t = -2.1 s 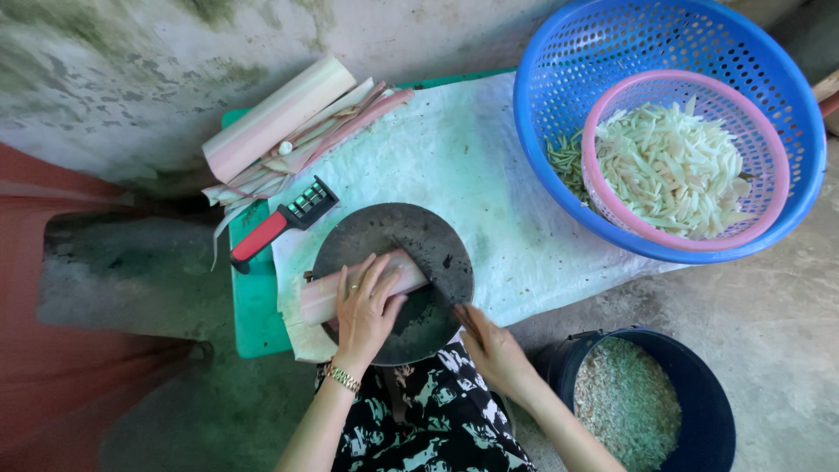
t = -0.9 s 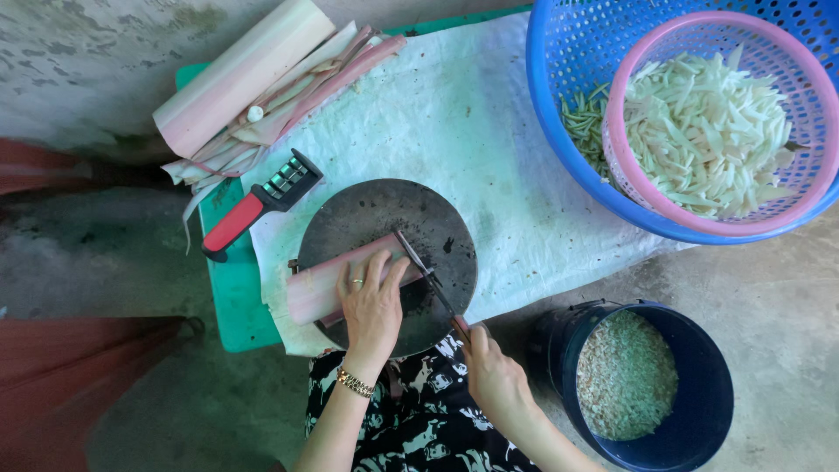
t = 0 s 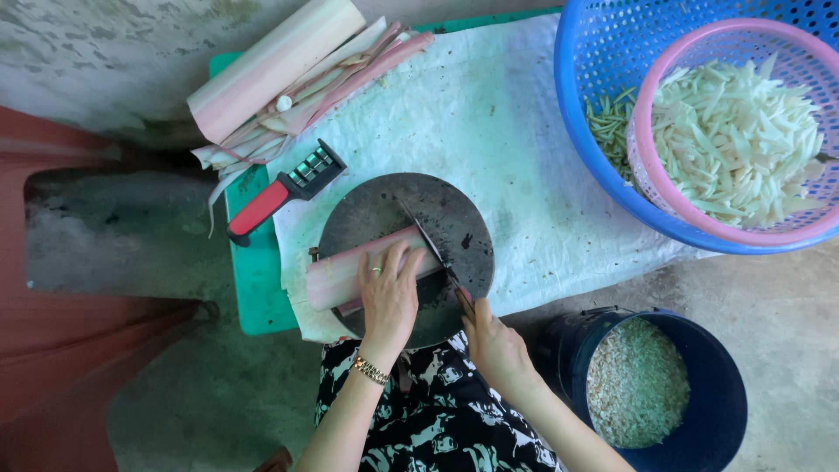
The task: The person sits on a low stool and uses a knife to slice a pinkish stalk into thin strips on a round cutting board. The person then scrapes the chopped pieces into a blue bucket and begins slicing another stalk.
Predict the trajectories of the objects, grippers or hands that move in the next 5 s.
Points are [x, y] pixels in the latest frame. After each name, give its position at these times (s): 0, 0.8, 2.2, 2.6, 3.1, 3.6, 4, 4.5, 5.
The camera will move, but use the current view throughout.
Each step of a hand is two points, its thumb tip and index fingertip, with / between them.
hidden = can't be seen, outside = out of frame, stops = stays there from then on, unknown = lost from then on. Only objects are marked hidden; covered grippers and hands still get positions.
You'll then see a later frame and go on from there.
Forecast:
kitchen knife with wooden handle: [443, 265] [450, 275] [462, 269] [463, 278] [466, 283] [458, 289] [458, 296] [458, 304] [455, 303]
bunch of thin lacy stalk slices: hidden hidden [449, 250] [449, 232] stops
left hand: [411, 274]/[419, 251] [411, 272]/[416, 252] [459, 273]/[453, 265] [448, 246]/[445, 245] [402, 263]/[395, 243] [418, 273]/[414, 256] [416, 270]/[415, 254] [411, 271]/[411, 256] [413, 271]/[407, 258]
right hand: [464, 321]/[478, 312] [472, 331]/[488, 324] [488, 320]/[501, 301] [486, 329]/[498, 302] [491, 346]/[497, 322] [490, 357]/[486, 314] [478, 348]/[471, 303] [492, 377]/[486, 329] [487, 369]/[477, 323]

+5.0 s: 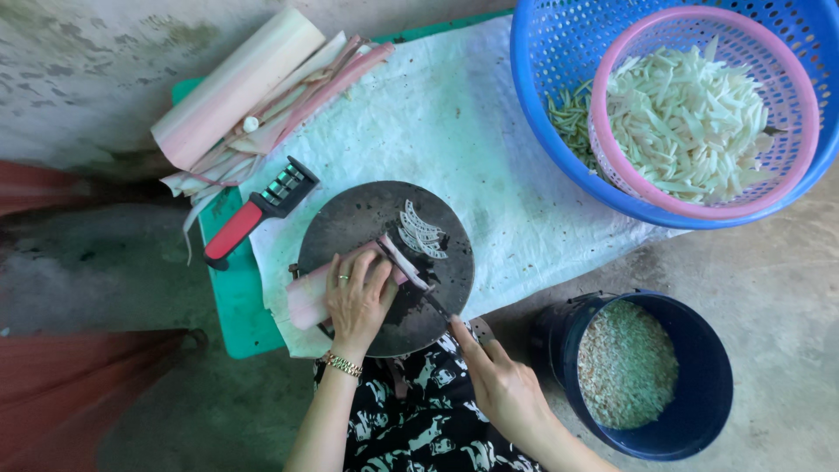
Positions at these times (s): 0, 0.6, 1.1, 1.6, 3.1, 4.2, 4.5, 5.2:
kitchen knife with wooden handle: [437, 304] [437, 305] [421, 265] [416, 272] [432, 300] [425, 279] [433, 303] [430, 308]
right hand: [474, 366]/[460, 322] [465, 352]/[455, 310] [454, 313]/[444, 278] [446, 325]/[436, 287] [471, 359]/[456, 319] [458, 326]/[448, 286] [468, 357]/[454, 318] [465, 360]/[450, 320]

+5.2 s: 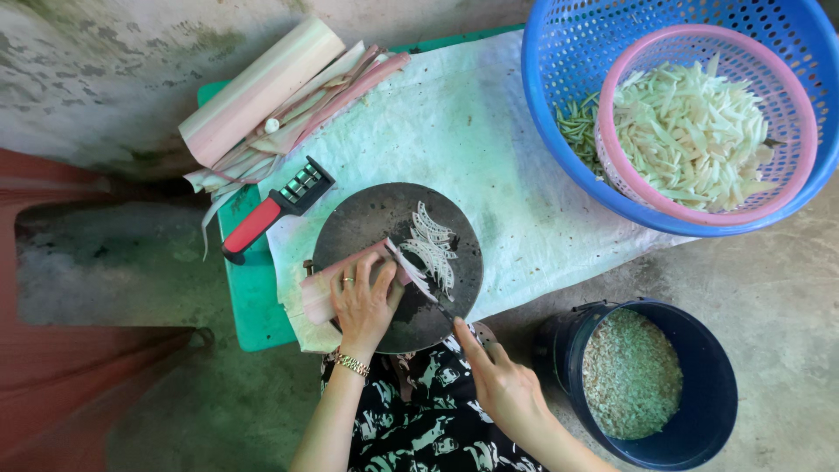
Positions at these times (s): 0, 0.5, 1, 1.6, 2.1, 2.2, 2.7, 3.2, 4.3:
kitchen knife with wooden handle: [440, 308] [435, 281] [424, 279] [441, 310] [430, 276] [432, 275] [450, 279] [446, 272] [463, 273]
bunch of thin lacy stalk slices: [431, 245] [431, 245] [431, 245] [431, 245] [431, 245] [431, 245] [431, 245] [431, 245] [438, 265]
left hand: [400, 281]/[392, 264] [396, 280]/[393, 267] [396, 282]/[394, 264] [399, 285]/[394, 267] [393, 283]/[392, 271] [394, 281]/[394, 267] [391, 283]/[385, 263] [392, 283]/[385, 265] [429, 274]/[433, 240]
right hand: [473, 360]/[461, 320] [464, 333]/[458, 293] [448, 329]/[438, 295] [474, 367]/[463, 326] [461, 310]/[449, 282] [464, 317]/[456, 284] [489, 292]/[463, 279] [482, 289]/[461, 272] [484, 318]/[471, 291]

